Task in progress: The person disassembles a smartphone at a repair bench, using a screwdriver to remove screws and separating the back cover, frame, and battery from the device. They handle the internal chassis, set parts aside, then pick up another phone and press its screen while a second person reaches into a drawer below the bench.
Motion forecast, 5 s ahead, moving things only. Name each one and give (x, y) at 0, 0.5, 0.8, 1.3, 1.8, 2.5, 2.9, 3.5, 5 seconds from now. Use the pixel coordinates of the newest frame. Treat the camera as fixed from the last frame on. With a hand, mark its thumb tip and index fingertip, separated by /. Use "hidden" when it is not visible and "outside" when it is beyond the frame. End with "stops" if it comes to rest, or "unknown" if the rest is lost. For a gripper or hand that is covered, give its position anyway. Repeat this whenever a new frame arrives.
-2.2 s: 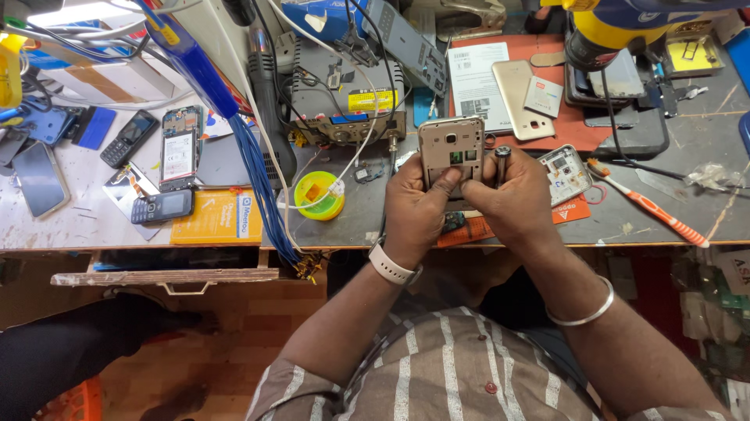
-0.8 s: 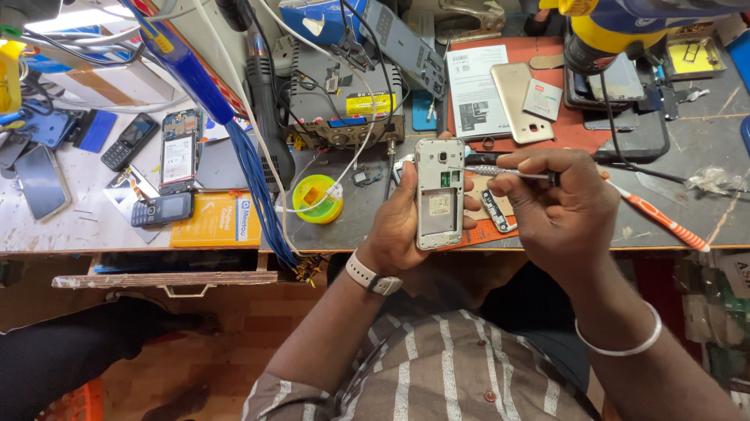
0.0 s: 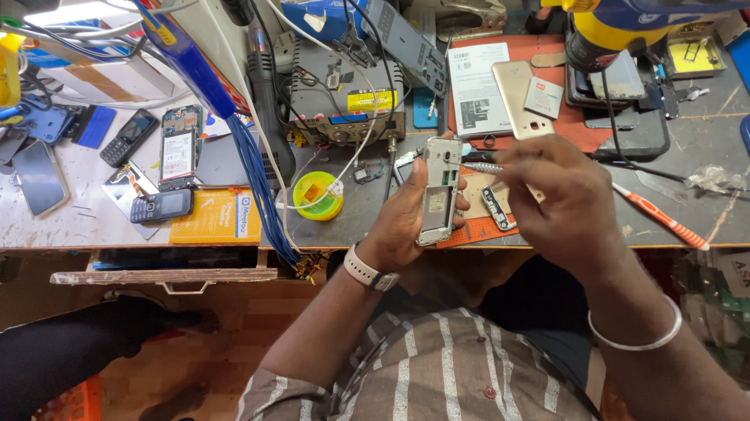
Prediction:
white phone midframe: (439, 191) (453, 183) (458, 179) (464, 172) (484, 150) (495, 152) (499, 129) (514, 119) (543, 139)
black phone chassis with green board: (438, 199) (448, 193) (453, 190) (458, 184) (473, 156) (485, 158) (488, 134) (502, 121) (457, 93)
silver precision screwdriver: (492, 170) (506, 157) (515, 150) (602, 154) (546, 138) (545, 142) (557, 126) (560, 121) (573, 133)
left hand: (413, 163)/(453, 158) (426, 154)/(466, 154) (430, 148)/(472, 153) (440, 147)/(486, 149) (499, 164)/(501, 149) (493, 161)/(500, 146) (504, 140)/(495, 131) (500, 132)/(501, 121) (460, 80)/(486, 72)
right hand: (497, 179)/(496, 156) (513, 160)/(512, 132) (529, 155)/(530, 150) (588, 131)/(584, 145) (512, 140)/(522, 129) (518, 154)/(533, 144) (518, 139)/(536, 131) (524, 125)/(554, 116) (558, 139)/(569, 135)

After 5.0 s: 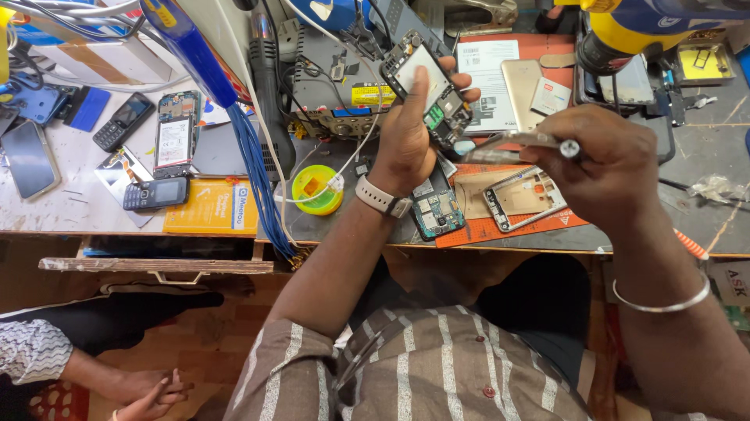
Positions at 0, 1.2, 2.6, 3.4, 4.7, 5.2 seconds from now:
white phone midframe: (506, 147) (476, 160) (486, 186) (479, 191) (450, 176) (449, 179)
black phone chassis with green board: (427, 90) (500, 91) stops
silver precision screwdriver: (539, 143) (523, 226) (666, 204) (585, 199) (653, 154) (664, 158)
silver phone midframe with blue mark: (530, 196) (530, 196) (624, 184) (569, 189) (650, 145) (636, 154)
left hand: (420, 73)/(451, 67) (481, 137)/(472, 99) (488, 172)/(483, 135) (403, 141)/(469, 139) (394, 124)/(449, 125) (401, 132)/(439, 132)
right hand: (523, 148)/(534, 144) (510, 208)/(511, 184) (632, 192)/(641, 186) (570, 191)/(585, 193) (643, 152)/(655, 138) (640, 154)/(654, 142)

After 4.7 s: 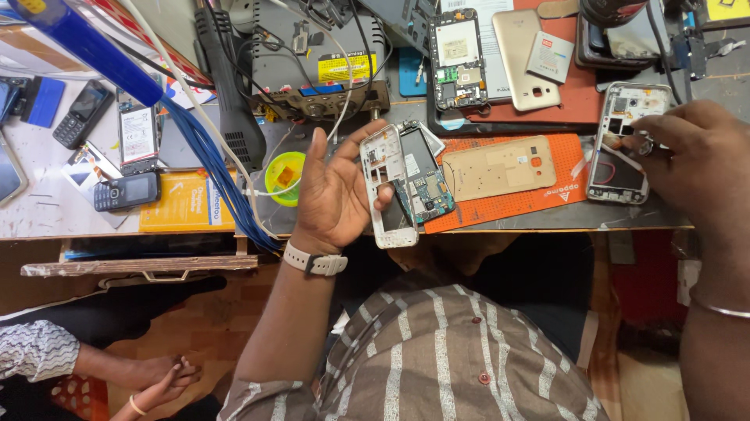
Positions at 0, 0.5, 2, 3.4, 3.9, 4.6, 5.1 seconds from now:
white phone midframe: (389, 187) (393, 189) (387, 182) (389, 174) (390, 174) (399, 174) (481, 50)
black phone chassis with green board: (458, 60) (458, 60) (429, 56) (457, 36) (469, 37) (475, 31) (498, 44)
silver precision screwdriver: (640, 143) (656, 144) (446, 93) (470, 81) (479, 65) (451, 103) (664, 164)
silver phone midframe with blue mark: (628, 143) (619, 147) (592, 133) (592, 133) (592, 133) (592, 133) (610, 146)
left hand: (313, 130)/(385, 123) (325, 139)/(378, 130) (300, 145)/(347, 125) (300, 137)/(347, 119) (301, 137)/(349, 118) (327, 138)/(364, 115) (489, 47)/outside
right hand: (628, 140)/(642, 122) (627, 139)/(645, 123) (412, 108)/(458, 85) (458, 66)/(460, 22) (466, 62)/(468, 38) (460, 101)/(452, 93) (650, 165)/(657, 161)

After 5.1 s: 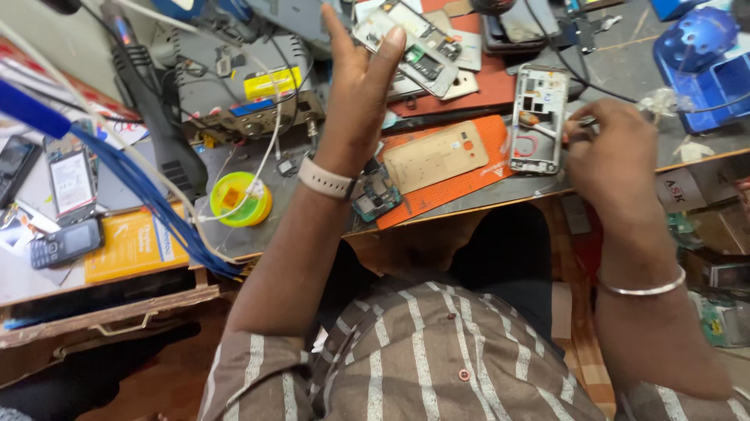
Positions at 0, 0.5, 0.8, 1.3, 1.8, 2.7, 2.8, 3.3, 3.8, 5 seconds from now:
white phone midframe: (407, 51) (413, 76) stops
silver precision screwdriver: (585, 125) (563, 122) (572, 155) (551, 180) (487, 210) (467, 214) (473, 210) (481, 224) (478, 237) (478, 251)
silver phone midframe with blue mark: (538, 119) (542, 127) (525, 144) (424, 204) (389, 216) (383, 220) (386, 220) (389, 218) (394, 221) (397, 232)
left hand: (397, 34)/outside (519, 185)/(496, 158) (511, 178)/(488, 144) (396, 206)/(418, 194) (349, 224)/(361, 193) (350, 218)/(374, 194) (350, 220)/(378, 199) (360, 215)/(389, 205) (363, 221)/(394, 205) (364, 236)/(391, 209)
right hand: (573, 128)/(579, 123) (577, 129)/(578, 120) (557, 142)/(566, 146) (483, 184)/(484, 171) (440, 221)/(422, 212) (439, 225)/(408, 217) (440, 219)/(412, 218) (450, 232)/(416, 222) (460, 238)/(426, 230) (459, 245)/(429, 238)

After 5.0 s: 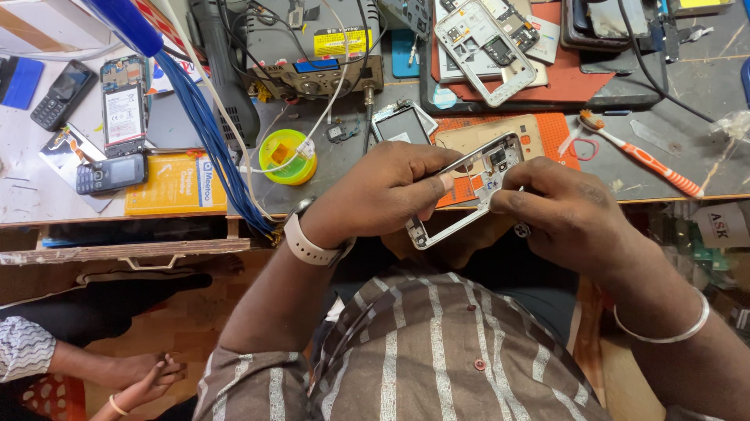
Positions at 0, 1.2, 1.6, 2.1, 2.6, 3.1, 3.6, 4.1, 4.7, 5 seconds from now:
silver precision screwdriver: (521, 229) (520, 133) stops
silver phone midframe with blue mark: (465, 189) (439, 153) (501, 146) (511, 149) (447, 149) (442, 142) stops
teal phone chassis with circuit board: (403, 133) (403, 133) (403, 133) (417, 142) (392, 152) (387, 153) (397, 164) (404, 160) (410, 198) (403, 219)
left hand: (443, 184)/(468, 165) (407, 151)/(433, 155) (439, 155)/(370, 123) (422, 142)/(392, 116) (387, 147)/(371, 125) (380, 155)/(361, 133) (379, 171)/(363, 150) (385, 167)/(368, 142) (386, 196)/(406, 151) (409, 222)/(418, 181)
right hand: (520, 212)/(496, 199) (455, 168)/(447, 154) (525, 152)/(510, 133) (537, 153)/(518, 142) (462, 153)/(467, 129) (460, 172)/(468, 173) (487, 178)/(480, 185) (522, 169)/(508, 186) (503, 205)/(485, 215) (468, 224)/(465, 233)

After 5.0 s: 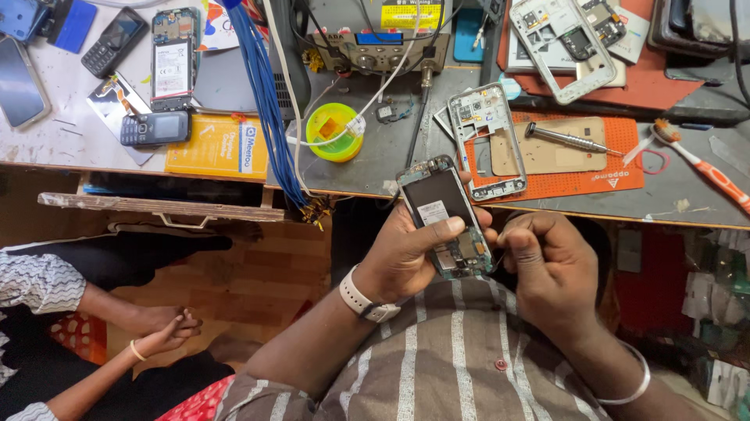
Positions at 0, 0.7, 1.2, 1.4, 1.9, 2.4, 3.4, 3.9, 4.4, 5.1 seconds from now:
teal phone chassis with circuit board: (444, 218) (449, 241) (447, 252) (442, 221) (467, 216) (496, 254) (493, 238) (499, 239) (502, 246) (505, 251)
left hand: (456, 223)/(468, 180) (469, 268)/(486, 245) (471, 283)/(486, 258) (462, 251)/(481, 224) (494, 252)/(513, 216) (519, 301)/(531, 276) (506, 275)/(514, 256) (510, 274)/(502, 265) (513, 282)/(502, 269) (525, 295)/(535, 271)
right hand: (515, 233)/(508, 241) (501, 243)/(518, 249) (730, 179)/(689, 195) (577, 235)/(583, 232) (532, 268)/(550, 264) (526, 202)/(511, 187) (524, 203)/(506, 184) (519, 200)/(508, 182) (526, 212)/(516, 193) (544, 203)/(538, 164)

